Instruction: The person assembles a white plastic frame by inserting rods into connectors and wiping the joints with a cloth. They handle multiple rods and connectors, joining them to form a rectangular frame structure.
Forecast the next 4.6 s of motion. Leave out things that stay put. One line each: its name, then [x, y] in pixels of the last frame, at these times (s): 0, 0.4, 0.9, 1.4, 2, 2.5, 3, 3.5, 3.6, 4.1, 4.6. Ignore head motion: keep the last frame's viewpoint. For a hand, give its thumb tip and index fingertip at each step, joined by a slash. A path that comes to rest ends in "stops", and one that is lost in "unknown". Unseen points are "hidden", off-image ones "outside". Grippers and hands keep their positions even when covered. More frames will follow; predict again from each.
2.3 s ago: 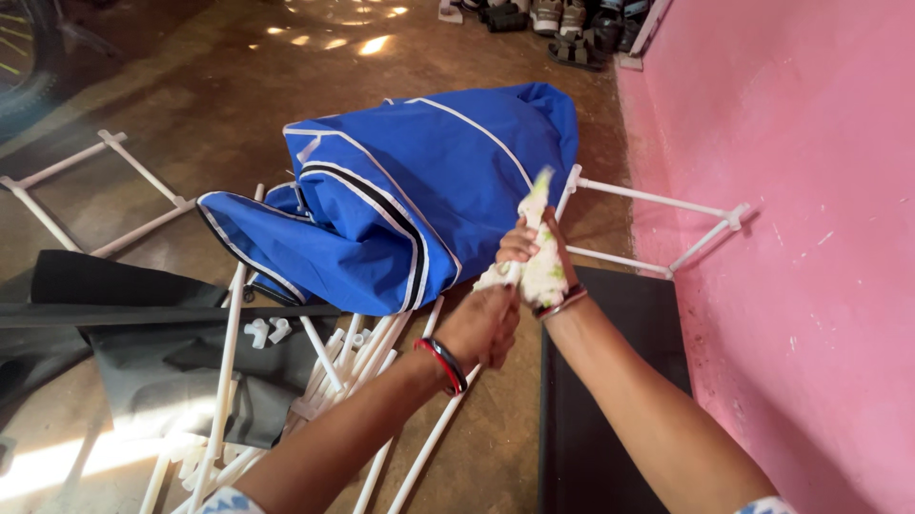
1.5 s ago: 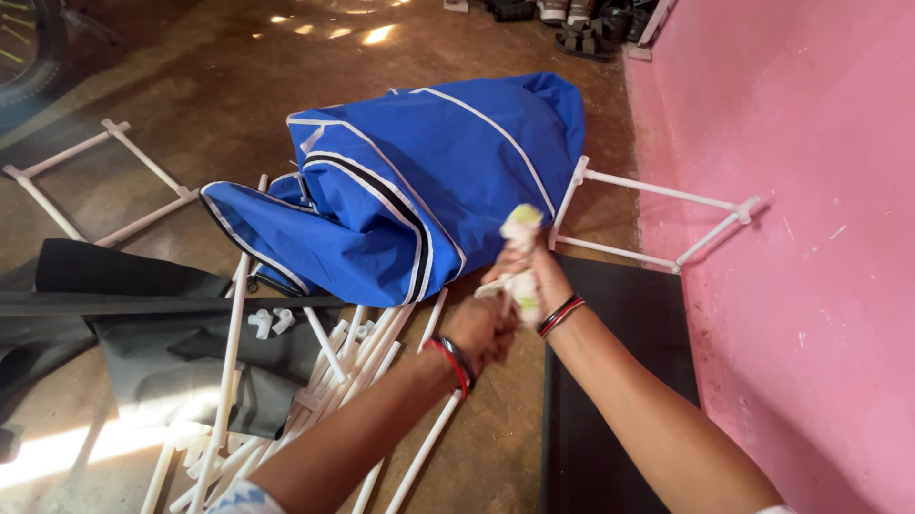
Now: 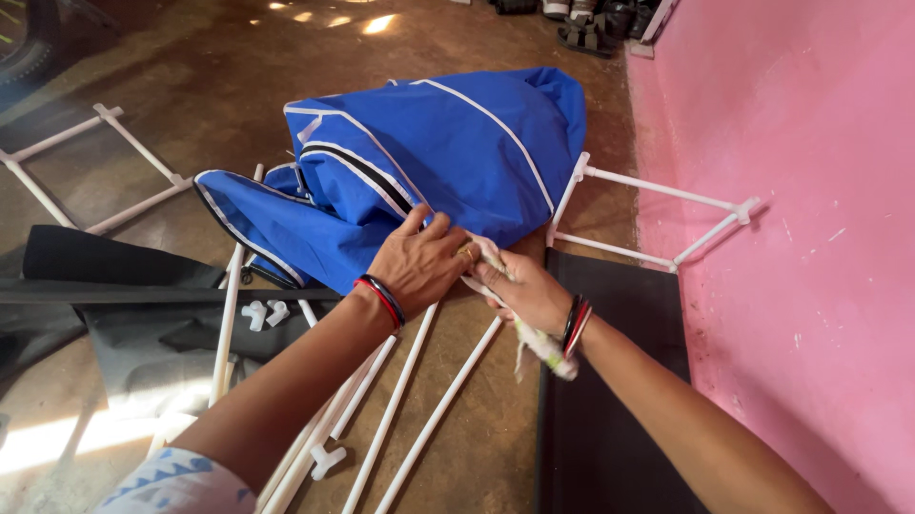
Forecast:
white cloth with green patches: [526, 326] [495, 268] [524, 257] [583, 275] [585, 247] [531, 282] [507, 258] [567, 267] [515, 267] [509, 298] [515, 258]
white plastic rod: [483, 260] [488, 283] [502, 281] [474, 252] [553, 293] [523, 304] [524, 280] [519, 265] [519, 267] [513, 241] [488, 269]
left hand: [455, 267]/[463, 251] [481, 281]/[480, 314] [464, 294]/[462, 304] [453, 265]/[458, 294] [554, 286]/[551, 305] [527, 347]/[515, 329] [516, 329]/[506, 328] [503, 310]/[508, 327] [514, 302]/[511, 319] [512, 232]/[516, 221] [469, 249]/[453, 270]
right hand: [477, 268]/[467, 277] [497, 265]/[509, 264] [519, 272]/[522, 258] [575, 210]/[573, 224] [577, 203]/[571, 217] [547, 235]/[530, 253] [510, 235]/[509, 256] [583, 227]/[560, 231] [552, 239]/[531, 235] [521, 241]/[512, 272] [507, 289]/[521, 254]

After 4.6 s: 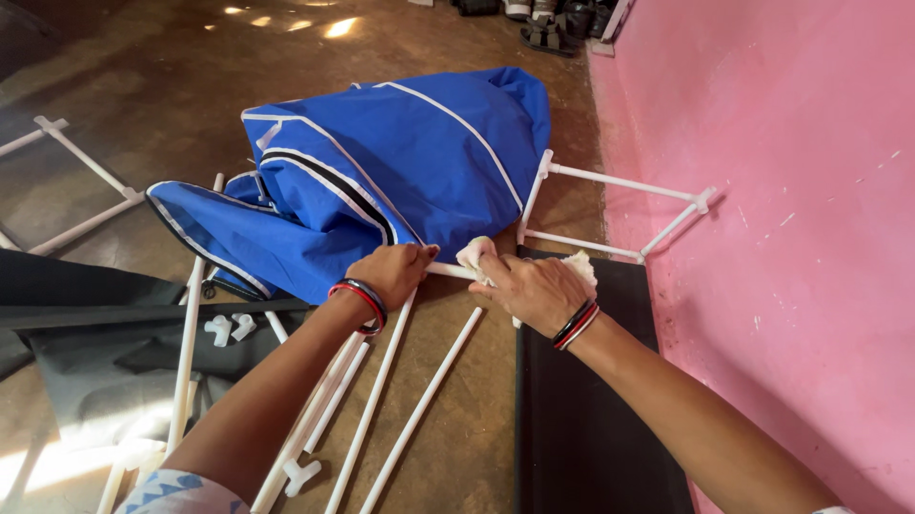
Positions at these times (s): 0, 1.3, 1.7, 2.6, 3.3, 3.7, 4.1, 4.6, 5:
white cloth with green patches: [483, 260] [535, 260] [546, 273] [477, 319] [508, 331] [474, 253] [502, 223] [506, 287] [506, 258]
white plastic rod: [457, 271] [511, 281] [522, 288] [510, 263] [398, 247] [482, 290] [483, 273] [480, 280] [493, 279]
left hand: [438, 252]/[423, 273] [503, 304]/[506, 325] [517, 334]/[511, 325] [475, 312]/[461, 312] [401, 230]/[418, 240] [469, 316]/[478, 311] [467, 292]/[481, 281] [460, 296]/[472, 302] [497, 294]/[500, 282]
right hand: [476, 291]/[489, 255] [545, 201]/[524, 226] [536, 206]/[521, 222] [490, 275]/[477, 272] [506, 274]/[488, 303] [482, 270]/[481, 258] [499, 255]/[482, 217] [521, 275]/[485, 240] [494, 263]/[508, 221]

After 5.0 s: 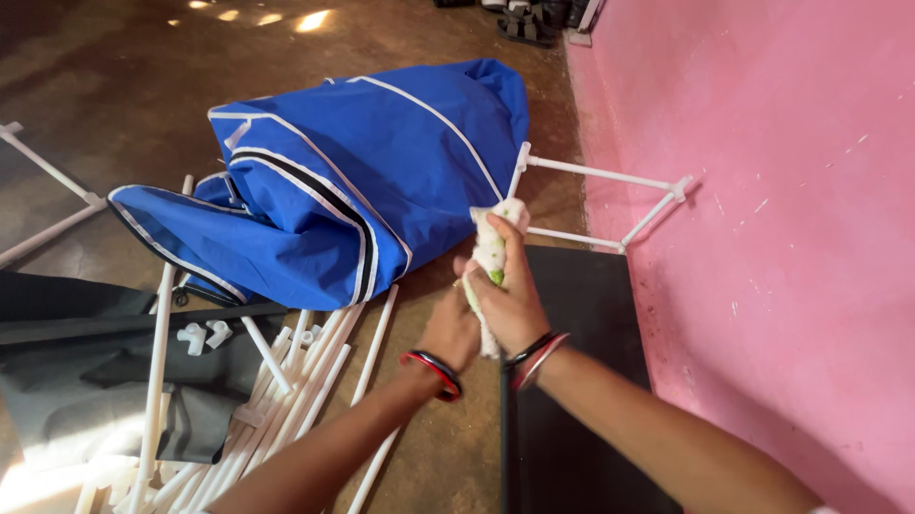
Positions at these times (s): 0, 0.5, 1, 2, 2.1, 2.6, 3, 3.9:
white cloth with green patches: [492, 257] [513, 248] [557, 235] [507, 267] [507, 260] [521, 239] [497, 252] [572, 227]
white plastic rod: [479, 278] [498, 267] [516, 270] [493, 194] [486, 197] [490, 184] [488, 184] [531, 177]
left hand: [483, 294]/[486, 281] [493, 290]/[495, 285] [495, 298]/[490, 301] [491, 178]/[495, 182] [483, 180]/[488, 186] [459, 141]/[469, 141] [457, 130]/[470, 140] [491, 140]/[497, 150]
right hand: [479, 262]/[492, 219] [530, 205]/[508, 206] [556, 191]/[535, 203] [501, 238]/[507, 180] [502, 237]/[501, 179] [509, 200]/[493, 215] [495, 202]/[499, 202] [538, 198]/[565, 186]

